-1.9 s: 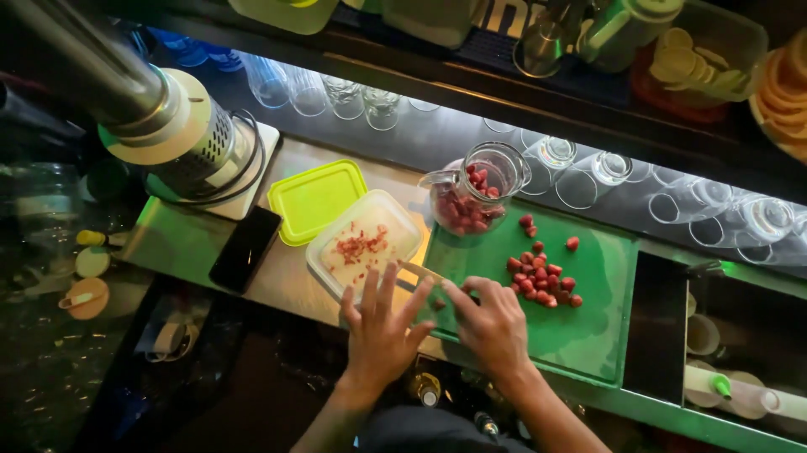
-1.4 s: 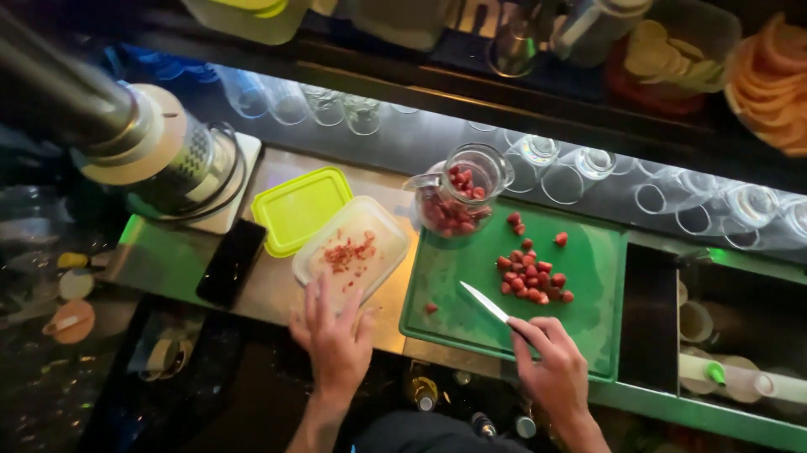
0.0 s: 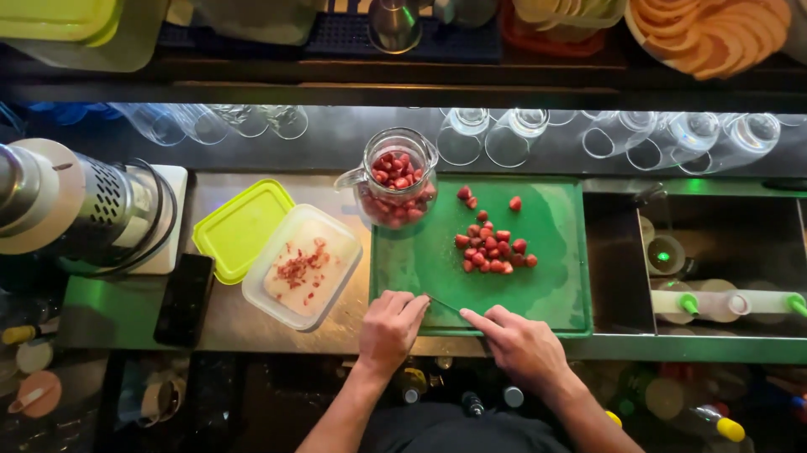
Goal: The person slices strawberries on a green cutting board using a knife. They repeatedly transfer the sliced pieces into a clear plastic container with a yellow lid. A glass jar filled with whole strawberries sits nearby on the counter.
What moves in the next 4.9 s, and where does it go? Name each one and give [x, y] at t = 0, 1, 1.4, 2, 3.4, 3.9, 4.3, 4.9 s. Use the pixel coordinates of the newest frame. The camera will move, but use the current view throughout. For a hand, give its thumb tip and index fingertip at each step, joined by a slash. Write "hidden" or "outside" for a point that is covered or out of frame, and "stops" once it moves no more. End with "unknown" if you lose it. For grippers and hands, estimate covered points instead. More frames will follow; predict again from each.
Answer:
small knife with black handle: [451, 310] [452, 307] [455, 310] [453, 310] [451, 307] [441, 297] stops
right hand: [487, 338]/[464, 311] [492, 330]/[462, 307] [504, 343]/[468, 314] [495, 333]/[464, 311] [471, 349]/[462, 315] [458, 340]/[450, 303] [461, 346]/[451, 311] [452, 342]/[446, 309]

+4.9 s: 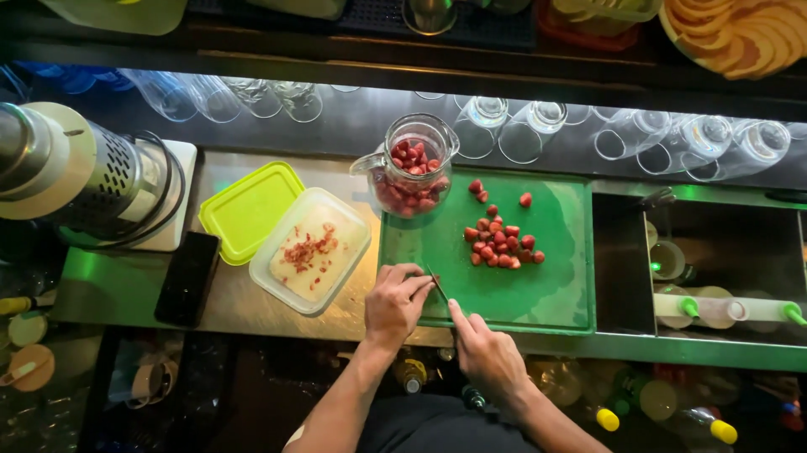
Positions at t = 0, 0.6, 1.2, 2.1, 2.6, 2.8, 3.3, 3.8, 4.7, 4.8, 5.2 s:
small knife with black handle: [443, 293] [441, 294] [455, 307] [386, 267] [418, 286] [476, 311] [537, 331] [545, 326] [442, 310] [440, 306] [450, 311]
small cut strawberry piece: [434, 279] [434, 279] [433, 280] [363, 258] hidden hidden hidden hidden hidden hidden hidden
small red strawberry: hidden hidden hidden hidden hidden hidden hidden [472, 268] [429, 291] stops
left hand: [433, 283]/[430, 279] [430, 283]/[427, 279] [426, 285]/[424, 278] [402, 318]/[390, 279] [327, 296]/[318, 282] [319, 298]/[313, 296] [467, 268]/[471, 253] [478, 276]/[470, 268] [430, 296]/[427, 287] stops
right hand: [456, 334]/[452, 301] [459, 337]/[450, 303] [485, 345]/[473, 323] [412, 285]/[409, 275] [445, 305]/[443, 298] [500, 337]/[500, 329] [563, 369]/[561, 354] [567, 367]/[558, 346] [468, 357]/[453, 316] [465, 351]/[449, 310] [482, 365]/[465, 322]

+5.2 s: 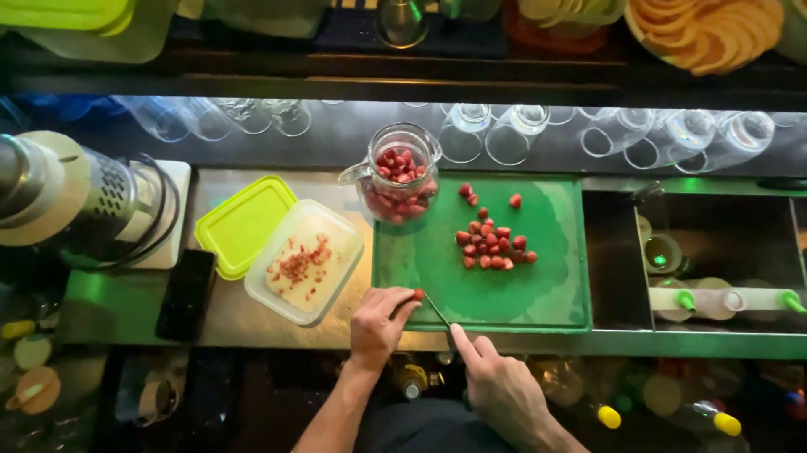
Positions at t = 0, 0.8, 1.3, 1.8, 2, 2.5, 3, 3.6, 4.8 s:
small knife with black handle: [440, 315] [432, 309] [430, 324] [452, 334] [465, 331] [454, 330] [464, 317] [447, 299] [442, 304]
right hand: [473, 367]/[455, 325] [458, 359]/[442, 317] [457, 364]/[439, 328] [483, 366]/[466, 339] [493, 365]/[479, 336] [484, 359]/[466, 336] [498, 346]/[480, 324] [487, 332]/[459, 299] [482, 344]/[455, 307]

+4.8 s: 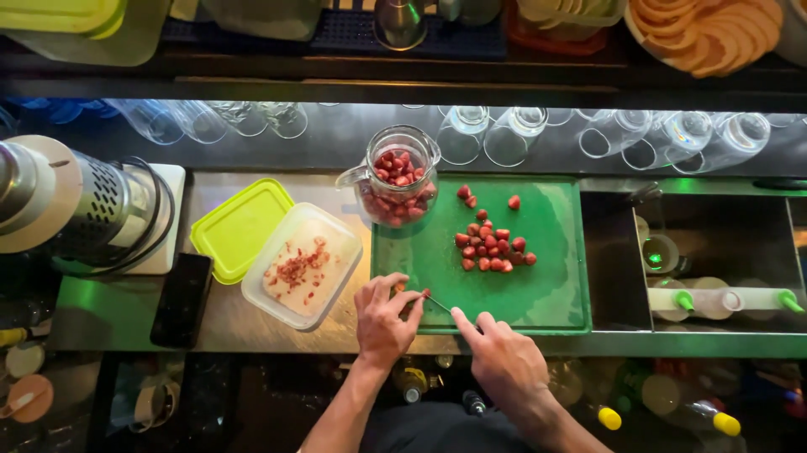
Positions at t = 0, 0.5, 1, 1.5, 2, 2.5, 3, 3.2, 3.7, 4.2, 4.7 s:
small knife with black handle: [444, 307] [458, 317] [461, 306] [449, 301] [445, 299] [442, 299] [441, 297] [461, 313] [447, 287] [360, 268] [443, 310]
left hand: [422, 299]/[420, 296] [426, 295]/[419, 297] [439, 291]/[432, 282] [437, 289]/[435, 285] [435, 291]/[434, 285] [432, 291]/[431, 287] [431, 290]/[424, 286] [425, 287]/[421, 277] [407, 282]/[409, 269] [323, 303]/[305, 266] [356, 302]/[359, 288]
right hand: [484, 347]/[456, 309] [500, 354]/[473, 318] [476, 351]/[471, 315] [466, 345]/[457, 310] [459, 343]/[454, 308] [458, 342]/[450, 308] [459, 335]/[449, 303] [485, 338]/[483, 326] [480, 310]/[465, 291] [398, 295]/[381, 275] [475, 334]/[465, 318]

